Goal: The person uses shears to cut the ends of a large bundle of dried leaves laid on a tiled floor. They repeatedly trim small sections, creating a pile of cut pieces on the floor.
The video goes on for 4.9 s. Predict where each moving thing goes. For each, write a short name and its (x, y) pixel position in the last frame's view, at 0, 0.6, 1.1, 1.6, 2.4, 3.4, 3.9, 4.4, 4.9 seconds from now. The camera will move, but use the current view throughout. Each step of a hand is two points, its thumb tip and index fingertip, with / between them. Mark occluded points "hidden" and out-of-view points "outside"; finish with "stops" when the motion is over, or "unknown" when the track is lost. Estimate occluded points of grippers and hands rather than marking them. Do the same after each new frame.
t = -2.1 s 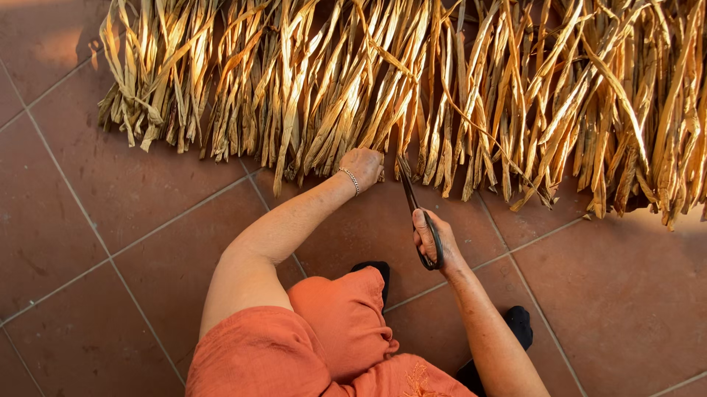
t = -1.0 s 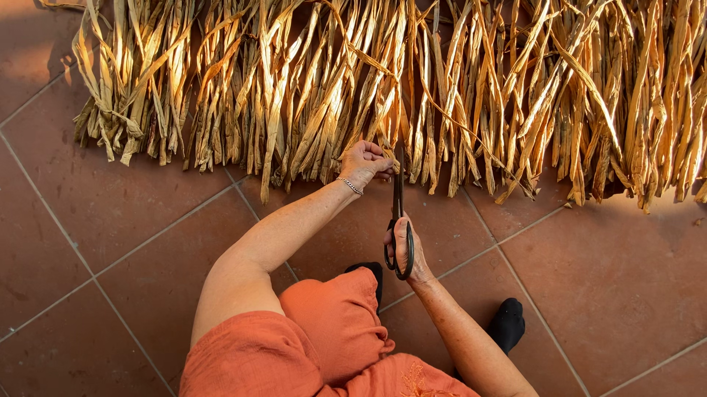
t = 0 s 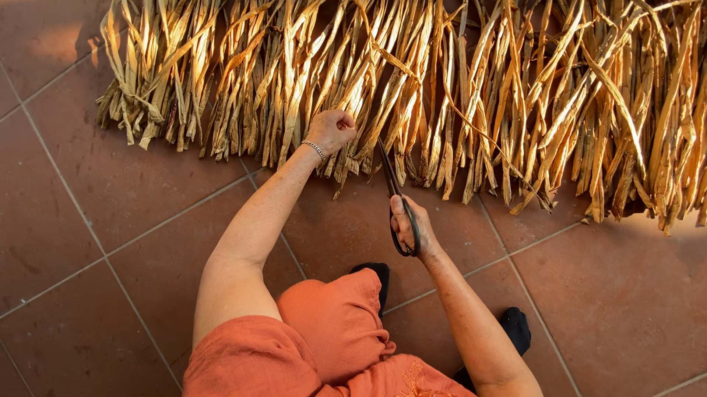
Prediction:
black shears: (398, 202) (417, 213) (408, 229) (410, 232) (411, 226) (405, 237) (403, 230) stops
left hand: (352, 131)/(350, 129) (372, 153)/(364, 151) (394, 158)/(385, 155) (409, 147)/(397, 146) (404, 147)/(394, 145) (397, 155)/(387, 149) (403, 155)/(393, 151) (377, 147)/(370, 136) (385, 151)/(375, 145)
right hand: (395, 198)/(392, 213) (417, 210)/(406, 218) (409, 225)/(402, 241) (412, 229)/(408, 216) (412, 224)/(402, 220) (407, 238)/(404, 223) (406, 229)/(403, 218) (406, 221)/(398, 220) (406, 225)/(396, 234)

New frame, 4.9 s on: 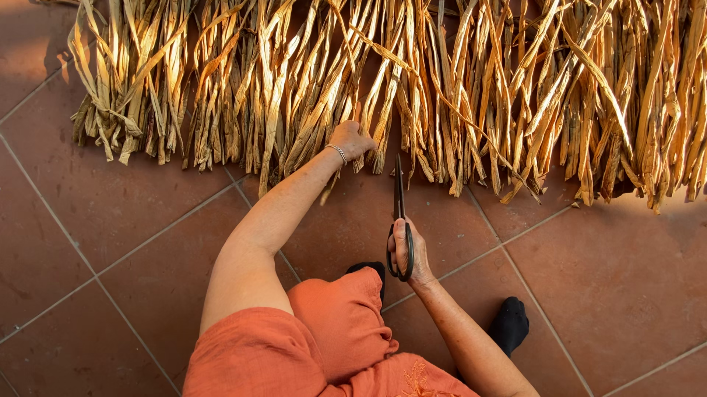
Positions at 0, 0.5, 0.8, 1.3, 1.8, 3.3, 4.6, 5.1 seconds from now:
left hand: (374, 146)/(364, 141) (395, 143)/(386, 137) (396, 140)/(384, 136) (391, 147)/(379, 138) (384, 153)/(366, 145) (392, 145)/(383, 136) (399, 134)/(386, 137) (401, 131)/(394, 142)
right hand: (400, 220)/(390, 229) (399, 224)/(392, 210) (399, 217)/(389, 208) (398, 211)/(386, 219) (398, 222)/(389, 217) (391, 215)/(384, 206) (406, 215)/(399, 211) (412, 213)/(401, 210)

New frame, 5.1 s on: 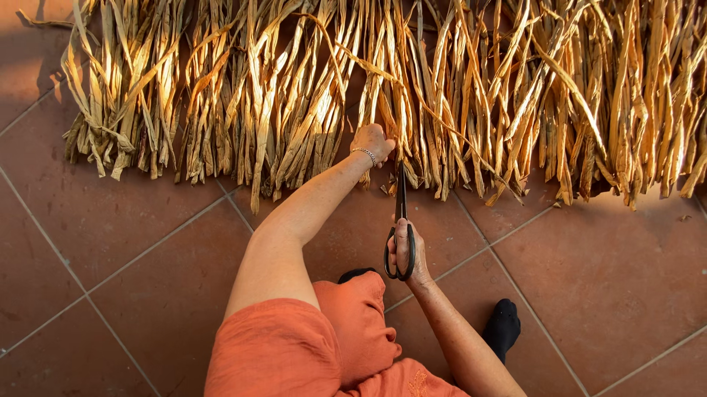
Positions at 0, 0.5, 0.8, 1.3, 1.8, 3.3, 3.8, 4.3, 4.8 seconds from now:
black shears: (400, 222) (403, 234) (387, 239) (400, 234) (383, 215) (384, 201) (379, 212) (374, 213) (365, 223)
left hand: (390, 142)/(384, 152) (385, 156)/(381, 154) (381, 157)/(379, 154) (379, 169)/(379, 160) (327, 147)/(322, 149) (309, 165)/(302, 154) (323, 159)/(321, 159) (329, 160)/(318, 162) (337, 150)/(328, 150)
right hand: (403, 221)/(393, 219) (406, 237)/(400, 221) (387, 239)/(387, 225) (399, 235)/(396, 218) (385, 216)/(376, 213) (384, 195)/(374, 203) (379, 205)/(377, 227) (372, 211)/(370, 227) (368, 218)/(361, 245)

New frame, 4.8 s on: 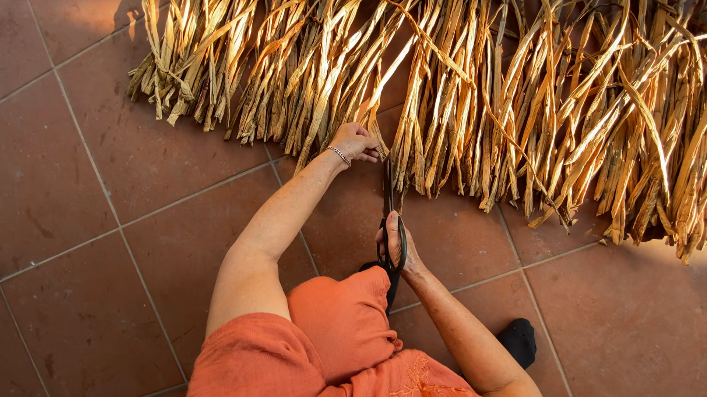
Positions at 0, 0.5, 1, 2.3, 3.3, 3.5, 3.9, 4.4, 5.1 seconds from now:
black shears: (390, 217) (388, 207) (388, 206) (415, 211) (403, 227) (401, 226) (397, 230) (399, 229) (416, 218)
small dried leaf tip: hidden hidden hidden hidden (372, 174) (372, 172) (375, 176) (374, 178) (357, 209)
left hand: (377, 140)/(369, 138) (379, 139)/(370, 137) (378, 141)/(370, 139) (395, 163)/(387, 163) (371, 168)/(373, 161) (372, 170)/(373, 162) (375, 173)/(373, 171) (373, 173)/(364, 166) (380, 185)/(380, 186)
right hand: (395, 213)/(381, 238) (391, 205)/(381, 221) (388, 203)/(383, 200) (416, 206)/(405, 219) (408, 228)/(399, 215) (406, 228)/(397, 214) (400, 229)/(392, 215) (395, 226)/(395, 220) (414, 216)/(409, 228)

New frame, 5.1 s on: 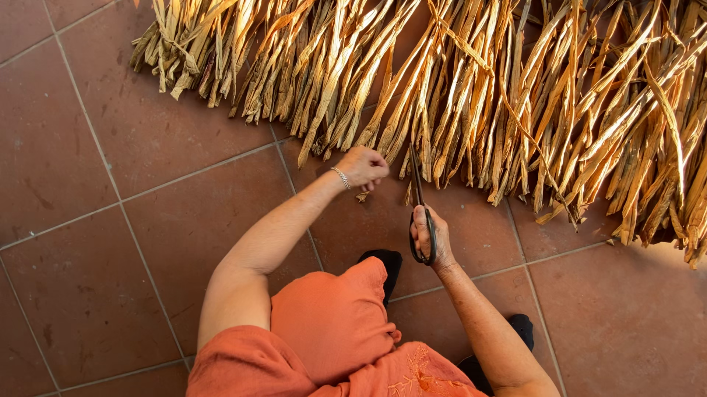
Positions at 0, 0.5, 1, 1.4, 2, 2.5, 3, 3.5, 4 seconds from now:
black shears: (420, 208) (427, 215) (411, 223) (410, 222) (402, 224) (433, 219) (445, 227) (429, 219) (434, 219)
left hand: (385, 173)/(385, 174) (389, 169)/(388, 166) (383, 165)/(379, 163) (379, 169)/(372, 160) (373, 174)/(366, 167) (395, 173)/(388, 173) (385, 167)/(384, 167) (390, 171)/(388, 172) (384, 196)/(384, 189)
right hand: (418, 206)/(411, 218) (426, 217)/(419, 205) (411, 227)/(409, 209) (405, 229)/(410, 208) (396, 230)/(399, 218) (437, 224)/(430, 206) (443, 234)/(441, 220) (436, 216)/(419, 206) (435, 215)/(423, 215)

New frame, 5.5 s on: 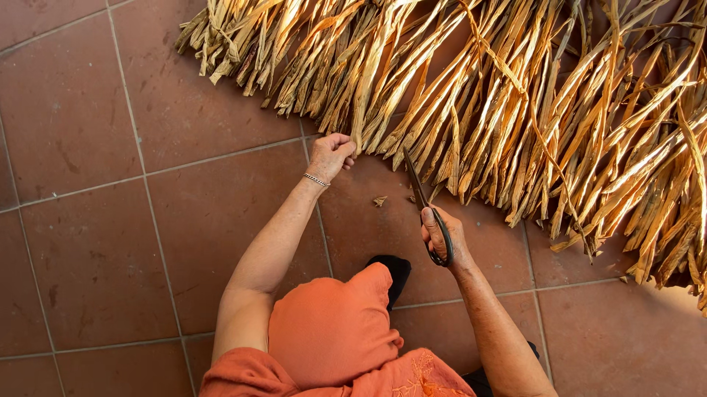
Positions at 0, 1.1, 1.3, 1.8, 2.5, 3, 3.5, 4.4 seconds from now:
black shears: (426, 211) (439, 193) (443, 195) (403, 212) (394, 205) (404, 190) (417, 200) (415, 192)
dark curled leaf tip: hidden hidden (344, 145) (356, 152) (362, 161) (337, 188) stops
left hand: (354, 144)/(355, 146) (360, 158)/(359, 153) (349, 152)/(343, 138) (350, 155)/(350, 151) (359, 162)/(358, 160) (355, 158)/(354, 154) (359, 153)/(360, 152) (383, 176)/(383, 174)
right hand: (424, 208)/(417, 219) (441, 186)/(433, 208) (448, 191)/(438, 213) (403, 211)/(397, 201) (389, 201)/(384, 203) (404, 181)/(403, 205) (416, 196)/(411, 213) (417, 183)/(412, 210)

